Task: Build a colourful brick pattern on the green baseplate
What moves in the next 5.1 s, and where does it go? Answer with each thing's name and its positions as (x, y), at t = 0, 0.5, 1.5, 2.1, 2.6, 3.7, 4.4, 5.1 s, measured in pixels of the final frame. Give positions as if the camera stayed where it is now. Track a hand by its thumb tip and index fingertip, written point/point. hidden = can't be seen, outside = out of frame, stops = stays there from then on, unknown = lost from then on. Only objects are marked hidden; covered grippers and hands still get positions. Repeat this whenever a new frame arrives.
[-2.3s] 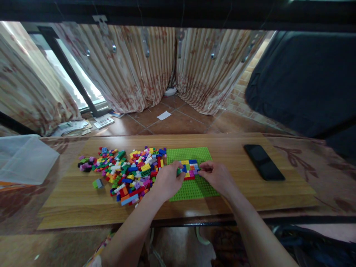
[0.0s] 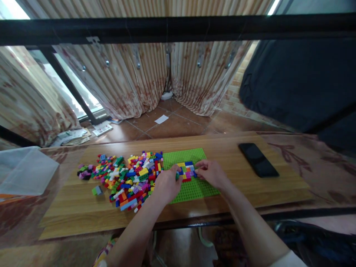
dark green brick: (177, 176) (179, 171) (190, 168) (165, 194) (156, 202) hidden hidden (158, 200)
small lavender brick: hidden hidden hidden hidden hidden hidden (131, 189) (173, 169)
left hand: (180, 177)/(180, 172) (183, 175)/(187, 173) (187, 174)/(190, 169) (150, 156)/(151, 153) (136, 156)/(138, 153) (120, 156)/(123, 152) (124, 155)/(125, 152) (143, 156)/(146, 155)
right hand: (196, 171)/(194, 168) (190, 170)/(186, 168) (193, 171)/(192, 171) (169, 196)/(165, 194) (160, 199)/(158, 199) (139, 210)/(137, 212) (131, 191)/(136, 191) (175, 172)/(174, 170)

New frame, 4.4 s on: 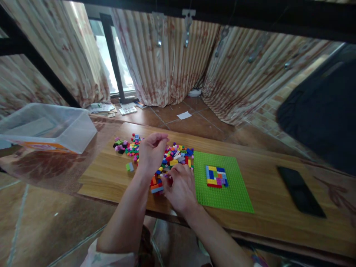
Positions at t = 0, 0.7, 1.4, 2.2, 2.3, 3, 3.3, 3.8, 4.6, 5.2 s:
small lavender brick: (163, 175) (213, 170) (205, 185) (191, 175) (186, 178) hidden hidden hidden hidden hidden
small pink brick: hidden hidden hidden hidden hidden (181, 168) (210, 165) (230, 172) (199, 170) hidden
left hand: (169, 140)/(169, 137) (186, 147)/(187, 146) (188, 152)/(191, 152) (179, 149)/(182, 150) (179, 149)/(182, 150) (180, 149)/(181, 150) (187, 155)/(190, 155) (191, 157)/(194, 157) (179, 151)/(182, 151) (175, 149)/(178, 149)
right hand: (163, 177)/(166, 178) (216, 174)/(212, 171) (206, 188)/(203, 186) (190, 179)/(186, 177) (187, 178)/(182, 176) (183, 171)/(177, 168) (214, 169)/(207, 166) (234, 174)/(227, 172) (201, 171)/(195, 170) (193, 173)/(188, 175)

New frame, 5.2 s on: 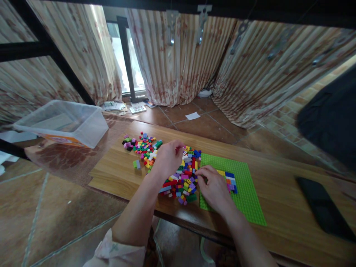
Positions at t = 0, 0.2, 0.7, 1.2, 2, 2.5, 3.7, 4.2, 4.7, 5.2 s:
small light blue brick: hidden hidden hidden hidden hidden hidden (203, 167) (239, 186) (233, 185) (234, 185)
left hand: (182, 149)/(186, 150) (182, 149)/(186, 150) (183, 149)/(187, 150) (183, 150)/(186, 151) (184, 151)/(187, 152) (185, 151)/(187, 152) (191, 154)/(194, 155) (223, 185)/(229, 187) (226, 196)/(233, 194) (225, 199)/(231, 191)
right hand: (200, 176)/(194, 176) (200, 175)/(194, 175) (193, 173)/(188, 170) (192, 172)/(189, 169) (196, 171)/(194, 173) (193, 170)/(190, 171) (207, 168)/(203, 170) (246, 188)/(240, 188) (236, 189)/(231, 191) (237, 189)/(231, 192)

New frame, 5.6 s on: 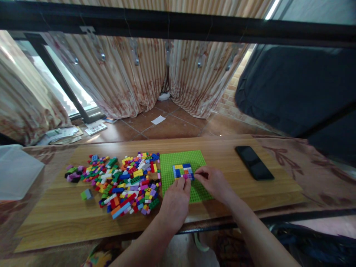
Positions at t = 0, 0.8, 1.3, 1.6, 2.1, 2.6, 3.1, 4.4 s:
left hand: (183, 192)/(189, 181) (186, 192)/(189, 183) (188, 190)/(190, 181) (148, 161)/(152, 156) (133, 158)/(138, 154) (132, 159)/(137, 155) (132, 160)/(137, 157) (146, 171)/(150, 166)
right hand: (195, 175)/(194, 177) (194, 177)/(193, 179) (191, 171)/(192, 174) (176, 173)/(175, 174) (159, 186)/(154, 186) (157, 173)/(154, 166) (154, 174)/(154, 169) (154, 177)/(150, 171)

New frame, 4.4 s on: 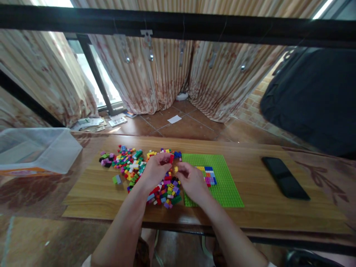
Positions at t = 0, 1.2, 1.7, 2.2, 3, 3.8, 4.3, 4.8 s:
left hand: (173, 166)/(176, 162) (169, 168)/(174, 166) (168, 168)/(173, 166) (168, 167)/(172, 163) (164, 163)/(168, 164) stops
right hand: (178, 173)/(174, 166) (181, 179)/(174, 178) (180, 187)/(172, 184) (180, 185)/(173, 182) (169, 213)/(165, 200) (170, 198)/(167, 201) (169, 202)/(166, 197) (170, 198)/(163, 194)

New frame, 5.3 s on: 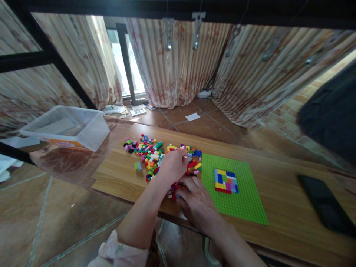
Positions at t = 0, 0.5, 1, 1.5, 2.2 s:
small light blue brick: hidden hidden (244, 190) (234, 191) (235, 189)
left hand: (185, 159)/(188, 157) (187, 158)/(190, 157) (214, 176)/(218, 177) (226, 192)/(230, 193) (225, 198)/(230, 195)
right hand: (179, 198)/(177, 198) (183, 191)/(180, 191) (248, 192)/(241, 190) (238, 193)/(234, 192) (237, 192)/(235, 191)

